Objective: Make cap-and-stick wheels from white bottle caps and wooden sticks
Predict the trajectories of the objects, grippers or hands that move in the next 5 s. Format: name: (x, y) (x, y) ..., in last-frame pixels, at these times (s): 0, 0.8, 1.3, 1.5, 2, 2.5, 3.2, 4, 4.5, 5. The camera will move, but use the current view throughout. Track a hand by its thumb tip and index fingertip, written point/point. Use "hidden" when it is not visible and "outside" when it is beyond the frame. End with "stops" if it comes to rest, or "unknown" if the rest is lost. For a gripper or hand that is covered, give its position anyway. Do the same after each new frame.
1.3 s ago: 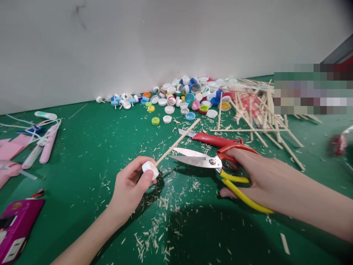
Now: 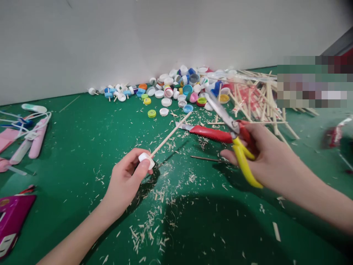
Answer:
scissors with red and yellow handles: (234, 131) (209, 145) (206, 150) (208, 145) (211, 143) (207, 145) (200, 159) (201, 157) (222, 132) (250, 114)
wooden stick with white bottle cap: (164, 142) (161, 151) (160, 148) (159, 148) (159, 148) (159, 148) (160, 144) (170, 153) (172, 152) (166, 149)
left hand: (149, 158)/(152, 161) (149, 163)/(152, 170) (148, 160)/(152, 167) (146, 159)/(152, 167) (146, 159)/(152, 168) (153, 162)/(151, 165) (156, 165)/(153, 160) (164, 175)/(161, 170) (164, 175)/(161, 171) (156, 166)/(156, 164)
right hand: (214, 155)/(228, 134) (209, 160)/(221, 147) (207, 167)/(217, 149) (208, 164)/(219, 148) (212, 161)/(223, 147) (211, 166)/(222, 147) (211, 177)/(217, 157) (208, 172)/(213, 158) (222, 150)/(235, 137) (246, 137)/(266, 109)

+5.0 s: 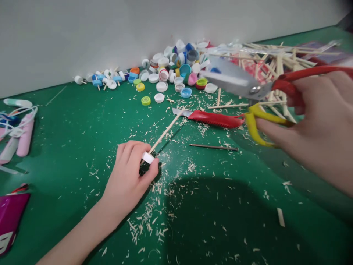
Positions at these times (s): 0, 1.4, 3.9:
scissors with red and yellow handles: (259, 91) (211, 151) (232, 126)
wooden stick with white bottle cap: (162, 138) (172, 144) (152, 140)
left hand: (152, 157)/(152, 155) (158, 163)/(158, 159) (148, 160)/(147, 158)
right hand: (252, 118)/(279, 83) (220, 160)/(210, 144) (239, 145)/(239, 127)

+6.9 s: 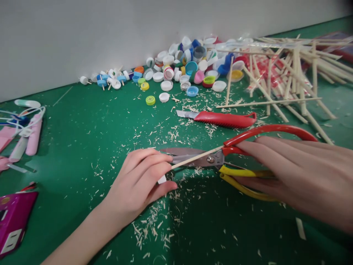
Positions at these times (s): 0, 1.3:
wooden stick with white bottle cap: (185, 163) (146, 131)
left hand: (172, 180)/(172, 170) (137, 147)/(134, 144)
right hand: (238, 170)/(238, 153) (242, 170)/(242, 146)

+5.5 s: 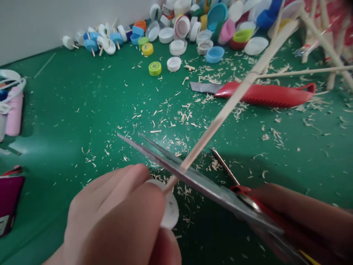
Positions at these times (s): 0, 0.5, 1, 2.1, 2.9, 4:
scissors with red and yellow handles: hidden hidden (235, 172) (228, 125) (242, 99) (243, 103)
wooden stick with white bottle cap: hidden hidden hidden (221, 67) (247, 15) outside

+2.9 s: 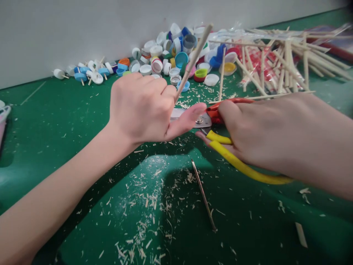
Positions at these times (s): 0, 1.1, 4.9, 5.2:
scissors with red and yellow handles: (204, 121) (203, 125) (222, 181) (224, 182)
wooden stick with white bottle cap: (186, 76) (188, 74) (187, 126) (199, 137)
left hand: (203, 102)/(163, 112) (191, 92)/(160, 114) (173, 172)/(169, 173) (157, 180)/(180, 183)
right hand: (218, 129)/(226, 122) (216, 131)/(224, 132) (202, 213)/(216, 206) unknown

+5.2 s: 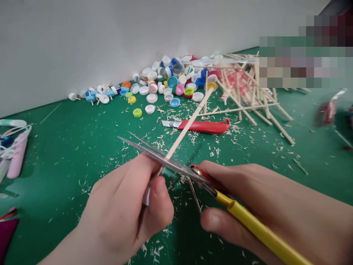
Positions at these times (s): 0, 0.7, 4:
wooden stick with white bottle cap: (176, 144) (169, 141) (167, 142)
left hand: (150, 172)/(166, 174) (159, 169)/(156, 181) (160, 156)/(150, 181)

